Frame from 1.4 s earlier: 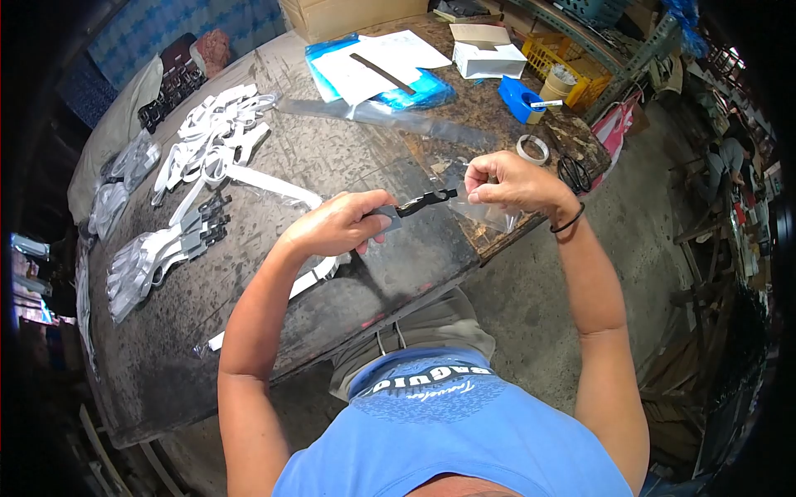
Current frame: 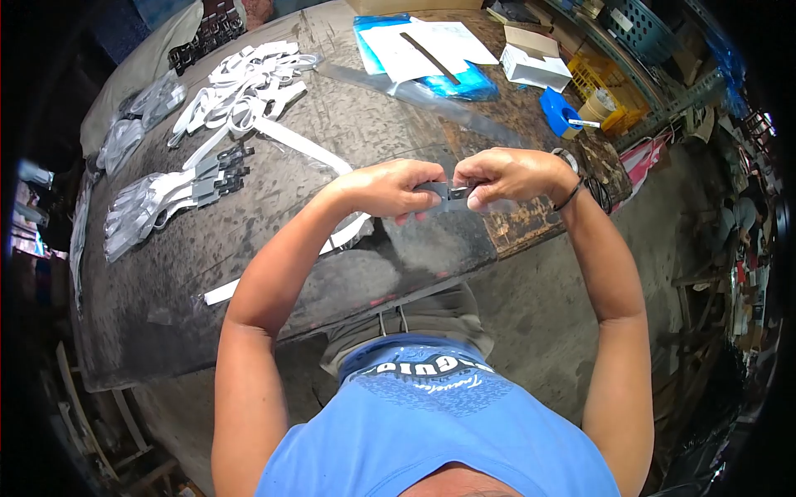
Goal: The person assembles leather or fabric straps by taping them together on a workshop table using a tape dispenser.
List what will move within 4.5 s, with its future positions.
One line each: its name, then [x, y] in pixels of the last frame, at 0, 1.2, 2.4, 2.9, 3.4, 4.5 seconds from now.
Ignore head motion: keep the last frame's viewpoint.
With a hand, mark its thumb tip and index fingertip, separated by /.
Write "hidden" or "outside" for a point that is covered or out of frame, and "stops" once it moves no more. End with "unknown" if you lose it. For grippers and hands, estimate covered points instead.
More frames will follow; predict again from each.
short clear plastic sleeve: [493, 206] [484, 193] [522, 155] [496, 196] [492, 194] [486, 188]
left hand: [437, 203]/[440, 197] [438, 189]/[447, 143] [435, 195]/[451, 154] [438, 187]/[459, 147] [438, 189]/[456, 148] [435, 188]/[445, 153]
right hand: [474, 208]/[465, 193] [461, 176]/[453, 175] [455, 184]/[458, 182] [470, 186]/[469, 187] [465, 185]/[464, 186] [458, 176]/[463, 173]

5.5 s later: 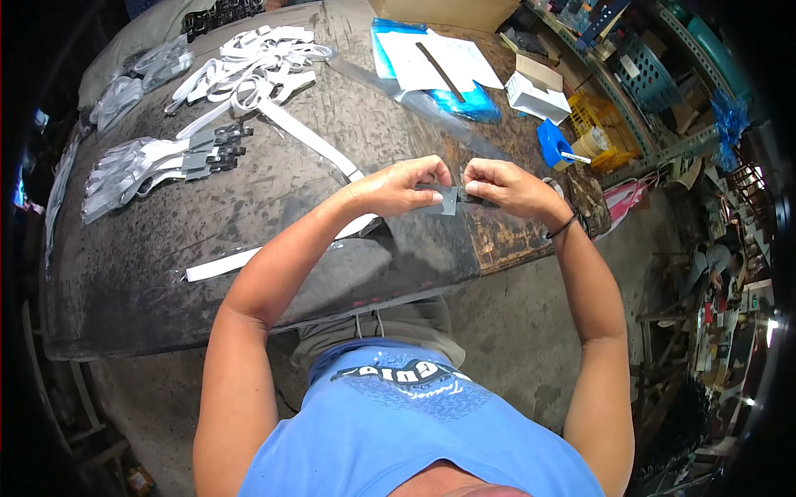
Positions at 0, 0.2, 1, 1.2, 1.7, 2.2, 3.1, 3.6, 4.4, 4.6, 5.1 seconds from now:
white Y-shaped suspender strap: [366, 222] [367, 223] [371, 221] [368, 225] [361, 229] [363, 229] [365, 185] [371, 189] [368, 183] [375, 192] [370, 191]
short clear plastic sleeve: [480, 205] [481, 208] [481, 173] [478, 171] [491, 169] [484, 176] [461, 213] [520, 213] [465, 213] [455, 223] [445, 232]
left hand: [437, 201]/[445, 186] [440, 203]/[448, 187] [425, 188]/[439, 172] [425, 190]/[439, 173] [427, 190]/[443, 175] [429, 190]/[438, 173] [436, 206]/[438, 181] [444, 209]/[443, 192] [426, 208]/[433, 190] [436, 212]/[440, 195] [419, 214]/[420, 211]
right hand: [468, 189]/[471, 190] [465, 190]/[468, 190] [465, 183]/[457, 193] [455, 184]/[449, 192] [461, 189]/[456, 194] [454, 192]/[446, 198] [458, 208]/[459, 204] [455, 207]/[455, 200] [457, 200]/[458, 195] [443, 210]/[443, 205] [433, 217]/[436, 215]

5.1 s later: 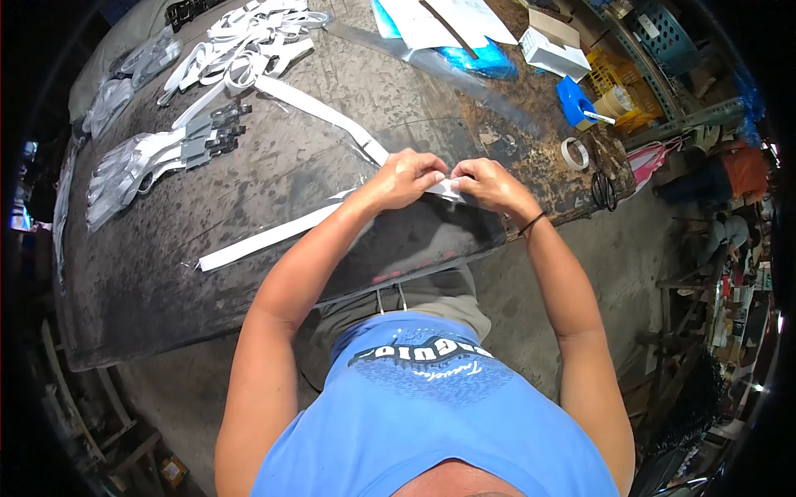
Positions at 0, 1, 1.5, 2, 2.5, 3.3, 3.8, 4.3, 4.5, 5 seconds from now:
white Y-shaped suspender strap: [383, 158] [412, 184] [418, 187] [420, 185] [418, 186] [418, 185] [426, 187] [431, 187] [419, 185] [419, 188]
short clear plastic sleeve: [468, 199] [478, 210] [474, 216] [523, 213] [506, 208] [505, 207] [508, 207] [509, 208] [508, 208] [503, 204]
left hand: [438, 180]/[439, 177] [410, 198]/[397, 184] [412, 204]/[403, 186] [328, 207]/[319, 197] [360, 200]/[345, 204] [388, 189]/[373, 190] [413, 190]/[409, 183] [421, 184]/[420, 178] [349, 186]/[340, 181] [253, 225]/[243, 222]
right hand: [454, 183]/[456, 181] [445, 182]/[448, 184] [444, 183]/[448, 184] [471, 206]/[473, 195] [447, 199]/[451, 192] stops

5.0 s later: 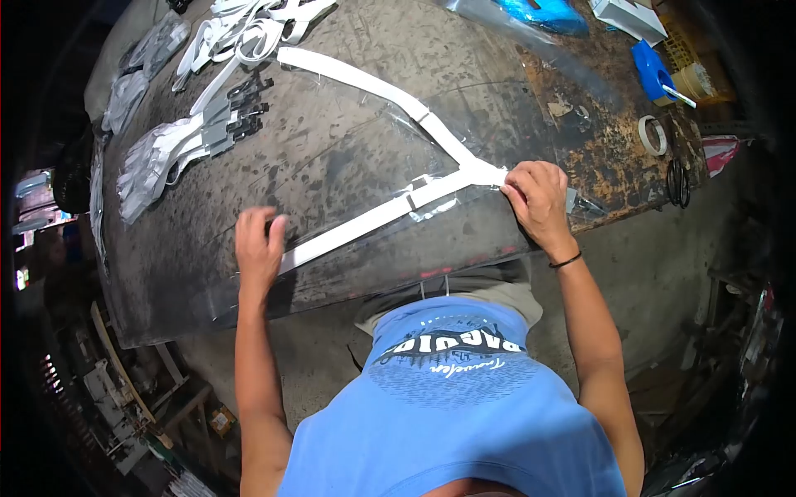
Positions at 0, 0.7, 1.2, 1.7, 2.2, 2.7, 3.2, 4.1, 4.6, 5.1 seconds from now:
short clear plastic sleeve: [573, 200] [577, 202] [577, 198] [577, 200] [578, 207] [583, 207] [587, 205] stops
left hand: [285, 220]/[274, 215] [291, 68]/[308, 51] [352, 14]/outside [445, 119]/[443, 112] [455, 125]/[451, 120] [467, 140]/[463, 127] [462, 151]/[464, 145] [477, 160]/[472, 150] [507, 166]/[506, 147] [422, 187]/[413, 177]
right hand: [508, 188]/[513, 182] [510, 189]/[515, 180] [512, 188]/[517, 179] [511, 187]/[518, 173] [510, 186]/[522, 176] [516, 181]/[520, 178] [518, 179]/[522, 177] [523, 173]/[523, 173] [519, 172]/[523, 169] [528, 182]/[531, 168]

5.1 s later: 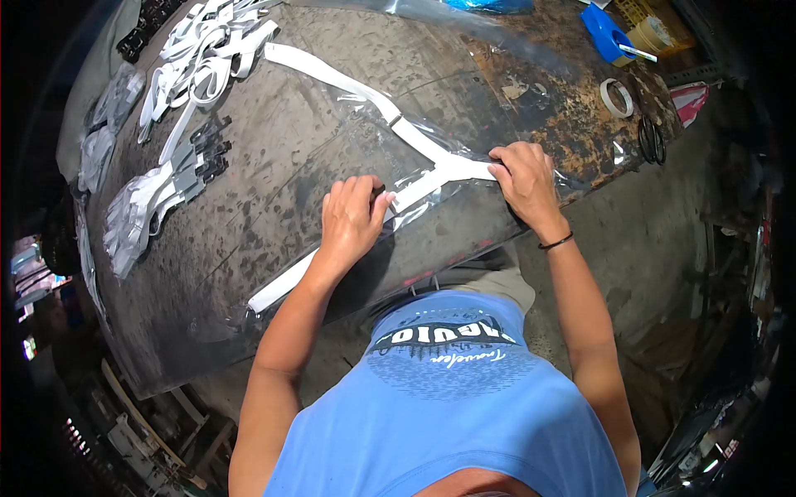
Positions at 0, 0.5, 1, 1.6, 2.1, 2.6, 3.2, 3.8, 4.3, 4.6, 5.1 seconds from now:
short clear plastic sleeve: [560, 180] [556, 184] [558, 186] [544, 185] stops
left hand: [388, 197]/[378, 189] [409, 183]/[396, 184] [444, 205]/[438, 184] [463, 220]/[452, 180] [459, 211]/[455, 179] [434, 139]/[438, 129] [441, 136]/[437, 133] [445, 156]/[448, 139] [459, 220]/[454, 183] [468, 222]/[459, 180] [469, 221]/[457, 177]
right hand: [493, 171]/[494, 157] [494, 171]/[494, 165] [493, 171]/[493, 166] [469, 166]/[457, 148] [473, 155]/[474, 150] [475, 175]/[484, 158] [473, 179]/[481, 170] [473, 176]/[478, 153] [485, 172]/[483, 151] [483, 171]/[481, 149] [474, 167]/[467, 155]

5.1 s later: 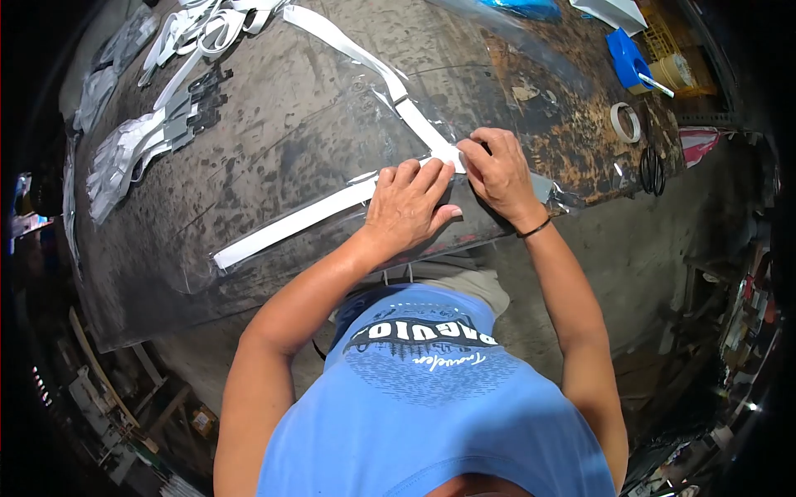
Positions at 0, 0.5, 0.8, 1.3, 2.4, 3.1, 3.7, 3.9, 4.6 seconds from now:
short clear plastic sleeve: [545, 189] [557, 195] [563, 198] [556, 193] [556, 193] [543, 188] [546, 188] [550, 187] [555, 189]
left hand: [455, 212]/[451, 165] [454, 213]/[451, 166] [435, 191]/[433, 165] [439, 196]/[444, 172] [448, 205]/[452, 167] stops
right hand: [470, 160]/[465, 146] [494, 176]/[483, 162] [498, 169]/[496, 152] [492, 162]/[497, 153] [480, 186]/[471, 164] [467, 156]/[468, 147] [471, 166]/[466, 155] [474, 166]/[469, 158] [490, 171]/[478, 156]

